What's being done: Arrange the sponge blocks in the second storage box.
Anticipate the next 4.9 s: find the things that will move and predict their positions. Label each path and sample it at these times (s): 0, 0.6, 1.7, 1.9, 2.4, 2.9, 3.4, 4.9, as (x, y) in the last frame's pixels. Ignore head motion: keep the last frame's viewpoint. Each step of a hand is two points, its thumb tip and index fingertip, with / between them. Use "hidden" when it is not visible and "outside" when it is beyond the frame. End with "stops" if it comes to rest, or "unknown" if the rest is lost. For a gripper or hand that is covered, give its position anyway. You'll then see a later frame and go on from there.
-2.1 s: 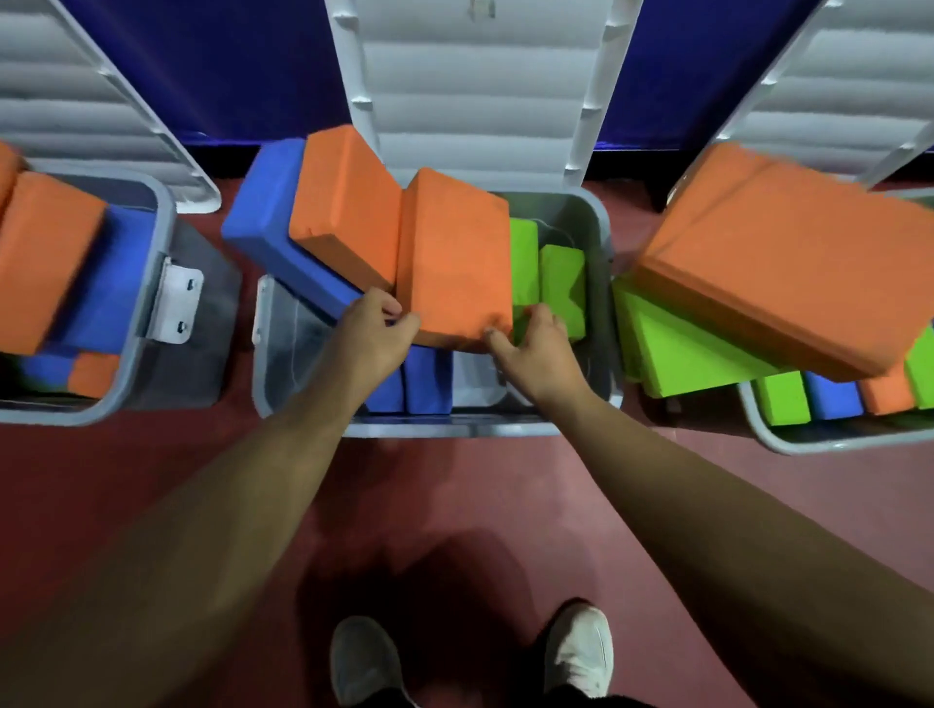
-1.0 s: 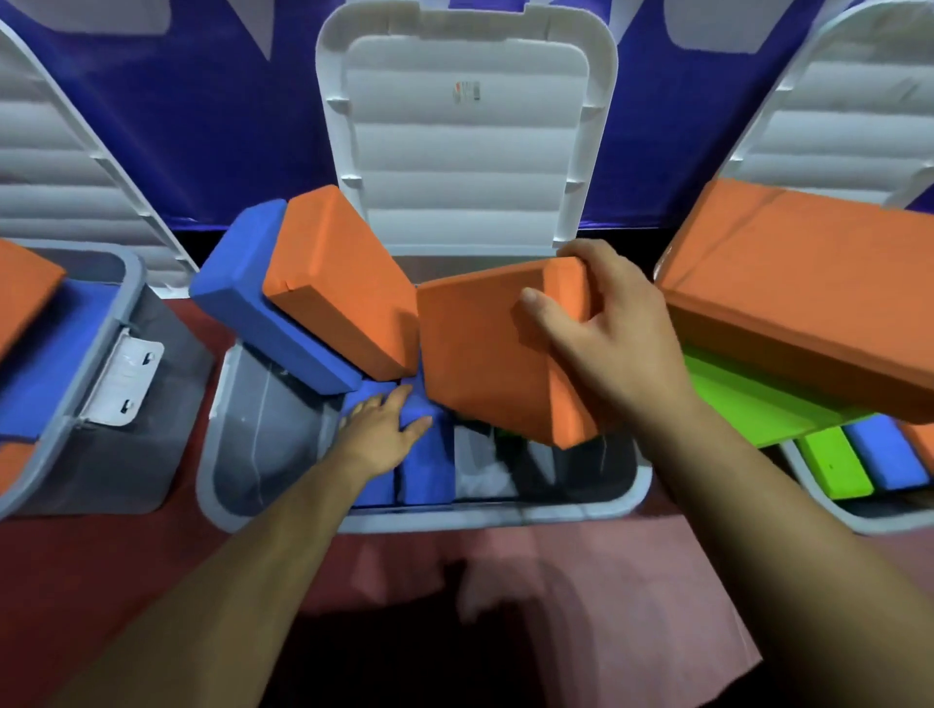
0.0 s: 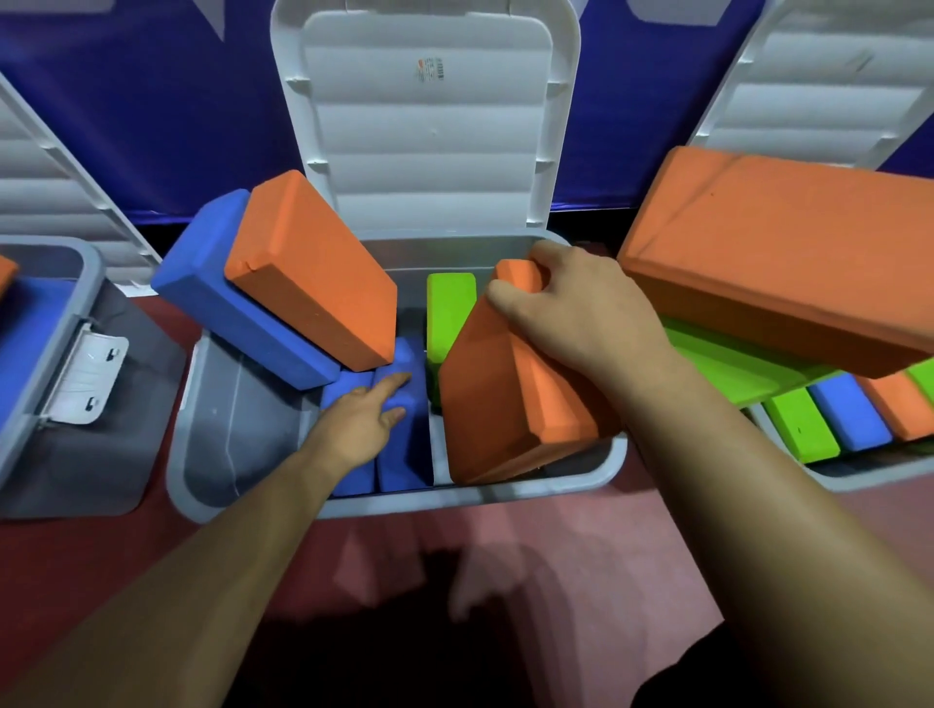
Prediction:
orange sponge block: (511, 387) (562, 259) (542, 409) (547, 408) (558, 392) (528, 404) (523, 413) (554, 366)
blue sponge block: (404, 426) (404, 426) (404, 426) (404, 426) (404, 426) (404, 426) (404, 426) (450, 382)
green sponge block: (450, 312) (450, 312) (450, 312) (459, 321) (492, 277) (492, 277) (462, 336) (432, 304)
green sponge block: hidden (518, 366) (517, 294) (512, 297) (538, 314) (521, 317) (523, 305) (523, 305)
left hand: (399, 406)/(404, 374) (497, 381)/(506, 336) (486, 327)/(503, 314) (499, 315)/(496, 317) (563, 306)/(507, 250) (533, 294)/(487, 244) (479, 326)/(463, 301) (397, 315)/(407, 340)
right hand: (493, 280)/(534, 293) (530, 246)/(578, 183) (496, 359)/(561, 310) (496, 362)/(568, 304) (505, 377)/(554, 375) (500, 393)/(555, 378) (495, 391)/(551, 376) (471, 373)/(479, 293)

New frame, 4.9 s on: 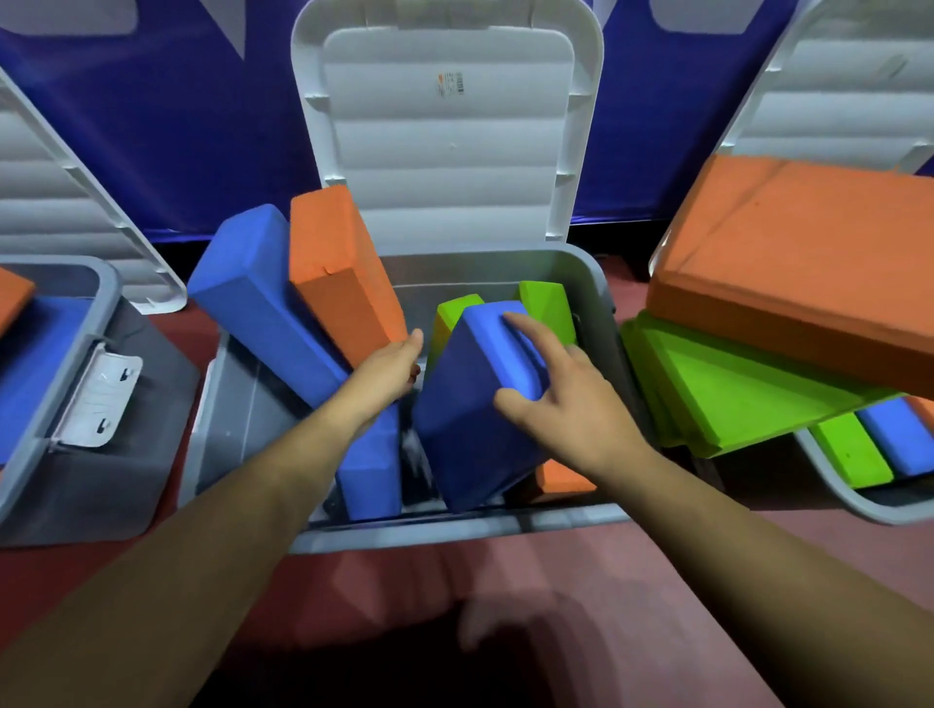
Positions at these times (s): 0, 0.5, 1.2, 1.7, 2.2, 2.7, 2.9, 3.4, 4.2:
orange sponge block: (562, 479) (562, 479) (562, 479) (581, 400) (574, 406) (562, 404) (547, 429) stops
orange sponge block: (346, 277) (346, 277) (346, 277) (346, 277) (346, 277) (346, 277) (349, 295) (334, 305) (405, 291)
blue sponge block: (263, 299) (263, 299) (263, 299) (263, 299) (263, 299) (263, 299) (263, 299) (238, 320) (197, 394)
blue sponge block: (371, 464) (371, 464) (371, 464) (371, 464) (371, 464) (371, 464) (371, 464) (371, 464) (395, 431)
blue sponge block: (479, 406) (501, 436) (506, 420) (511, 428) (478, 448) stops
green sponge block: (452, 321) (494, 342) (475, 340) (504, 334) (516, 335) (367, 387) stops
left hand: (417, 333)/(427, 358) (522, 326)/(464, 302) (478, 302)/(439, 286) (482, 299)/(474, 320) (501, 330)/(493, 331) (457, 354)/(453, 341) (343, 311)/(343, 294) (259, 334)/(210, 264) (428, 451)/(379, 402)
right hand: (500, 396)/(507, 310) (525, 462)/(542, 370) (477, 444)/(508, 386) (498, 440)/(524, 384) (500, 433)/(544, 382) (511, 433)/(541, 391) (466, 392)/(496, 360) (276, 273)/(281, 238) (413, 293)/(448, 278)

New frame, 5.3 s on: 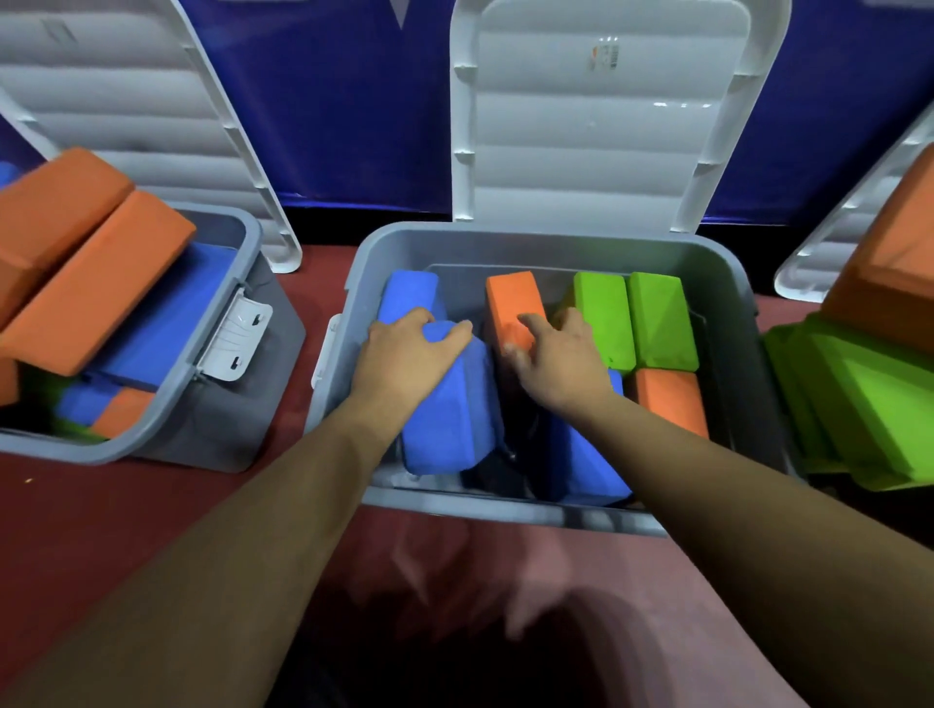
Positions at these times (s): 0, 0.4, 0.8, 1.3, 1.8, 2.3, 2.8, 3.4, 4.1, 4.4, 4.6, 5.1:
orange sponge block: (514, 314) (532, 316) (532, 316) (530, 301) (545, 313) stops
orange sponge block with a dark streak: (890, 263) (890, 263) (890, 263) (890, 263) (890, 263) (890, 263) (890, 263) (890, 263) (890, 263) (890, 263) (890, 263) outside
blue sponge block: (407, 299) (407, 299) (407, 299) (407, 299) (407, 299) (407, 299) (472, 326) (472, 380) (470, 423) (454, 416) stops
blue sponge block: (450, 401) (485, 365) (491, 423) (495, 428) (518, 428) (536, 430) (529, 426) stops
left hand: (463, 323)/(432, 340) (481, 286)/(466, 335) (507, 365)/(483, 360) (495, 405)/(479, 365) (528, 416)/(495, 387) (540, 413)/(515, 391) (451, 329)/(422, 309) (477, 418)/(443, 339) (485, 423)/(461, 364) (520, 327)/(499, 304) (716, 194)/(690, 179) outside/(876, 231)
right hand: (506, 345)/(524, 318) (467, 423)/(500, 323) (522, 372)/(534, 371) (507, 320)/(543, 278) (541, 328)/(550, 290) (540, 335)/(549, 294) (526, 381)/(536, 327) (524, 380)/(537, 328) (531, 392)/(532, 348) (607, 317)/(630, 281) outside/(914, 102) outside

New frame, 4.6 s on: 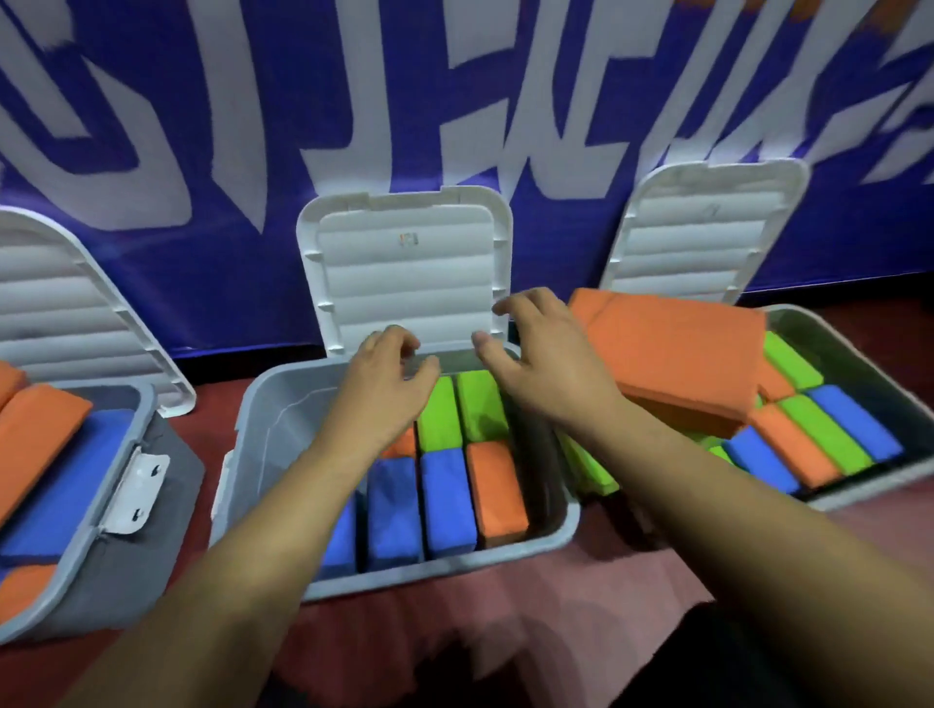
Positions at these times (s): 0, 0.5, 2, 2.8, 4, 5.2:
orange sponge block with a dark streak: (679, 358) (643, 352) (488, 350) (259, 373) (308, 407) (300, 428)
blue sponge block: (339, 540) (339, 540) (339, 540) (339, 540) (339, 540) (307, 512)
blue sponge block: (393, 511) (393, 511) (393, 511) (393, 511) (393, 511) (371, 501)
green sponge block: (587, 460) (587, 460) (601, 372) (343, 361) (351, 413) (347, 422)
left hand: (429, 360)/(419, 351) (612, 380)/(554, 344) (520, 352)/(459, 302) (280, 364)/(211, 335) (315, 404)/(284, 382) (395, 514)/(359, 468)
right hand: (480, 333)/(497, 313) (684, 371)/(762, 374) (629, 323)/(680, 310) (340, 342)/(377, 322) (347, 429)/(361, 413) (419, 512)/(442, 457)

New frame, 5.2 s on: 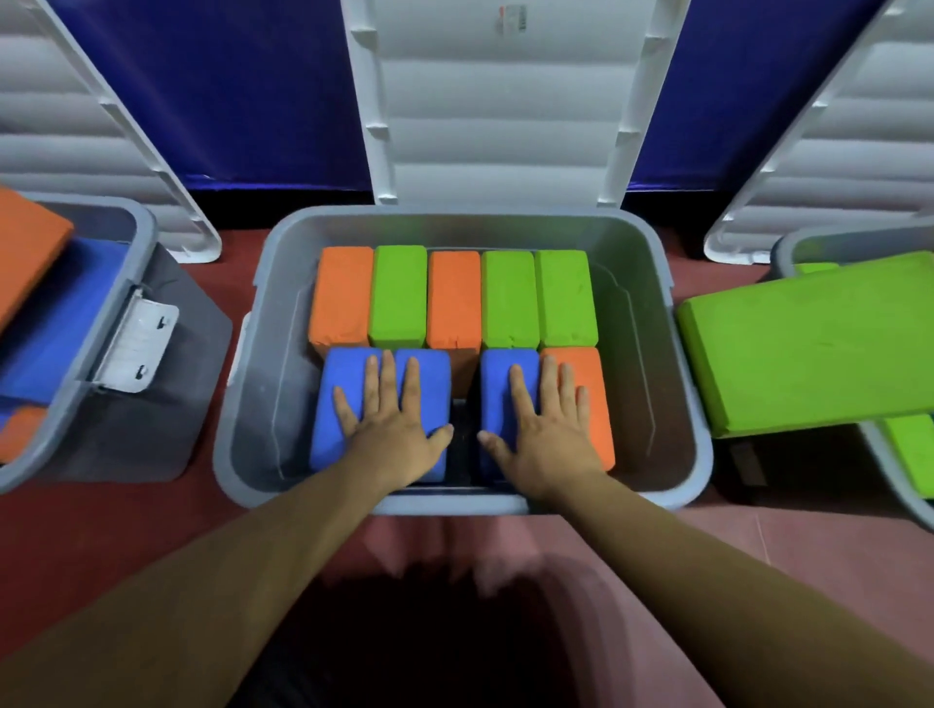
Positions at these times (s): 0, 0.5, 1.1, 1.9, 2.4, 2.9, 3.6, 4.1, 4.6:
orange sponge block: (587, 401) (587, 401) (587, 401) (586, 417) (552, 417) (555, 420) (555, 420) (565, 413) (554, 402)
blue sponge block: (506, 401) (506, 401) (506, 401) (497, 392) (478, 390) (484, 416) (497, 405) (487, 423) (487, 423)
green sponge block: (814, 346) (814, 346) (812, 341) (775, 281) (694, 379) (662, 375) (645, 376) (658, 387) (672, 391)
left hand: (449, 423)/(408, 358) (512, 374)/(484, 348) (811, 359)/(732, 315) (597, 421)/(562, 358) (544, 420)/(503, 366) (509, 405)/(446, 372) (520, 407)/(476, 336) (560, 407)/(535, 378) (581, 435)/(533, 363)
right hand: (482, 428)/(519, 362) (625, 348)/(638, 324) (926, 342)/outside (810, 268)/(891, 195) (678, 371)/(725, 284) (628, 385)/(666, 314) (598, 415)/(639, 323) (623, 397)/(673, 309) (640, 396)/(688, 309)

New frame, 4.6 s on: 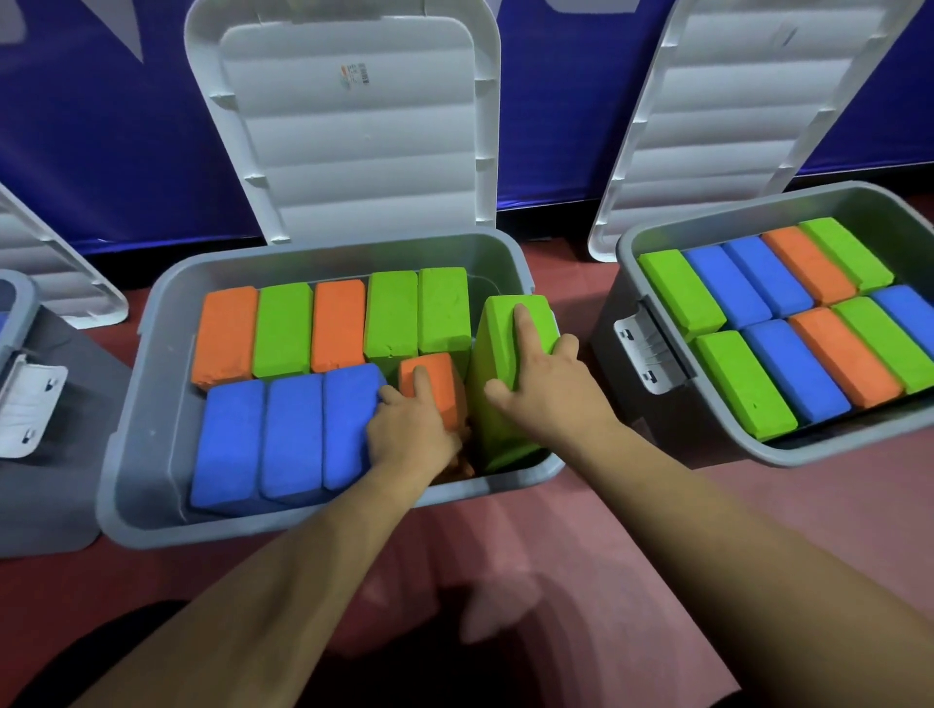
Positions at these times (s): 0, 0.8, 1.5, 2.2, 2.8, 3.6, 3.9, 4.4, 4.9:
orange sponge block: (435, 401) (430, 417) (423, 426) stops
green sponge block: (391, 315) (391, 315) (391, 315) (391, 315) (391, 315) (391, 315) (396, 308) (413, 310) (402, 313)
green sponge block: (444, 308) (444, 308) (444, 308) (444, 308) (448, 312) (458, 311) (465, 311) (462, 308) (456, 308)
green sponge block: (511, 372) (483, 386) (468, 400) (467, 415) stops
left hand: (464, 429)/(414, 370) (440, 430)/(418, 374) (382, 407)/(361, 354) (266, 360)/(201, 337) (256, 366)/(209, 333) (431, 379)/(440, 323) (436, 381)/(445, 322) (436, 381)/(418, 314) (358, 375)/(353, 320)
right hand: (492, 382)/(523, 300) (455, 424)/(489, 359) (461, 422)/(477, 366) (403, 366)/(456, 330) (450, 361)/(465, 311) (474, 364)/(481, 325) (479, 365)/(480, 327) (472, 367)/(473, 329) (411, 367)/(418, 328)

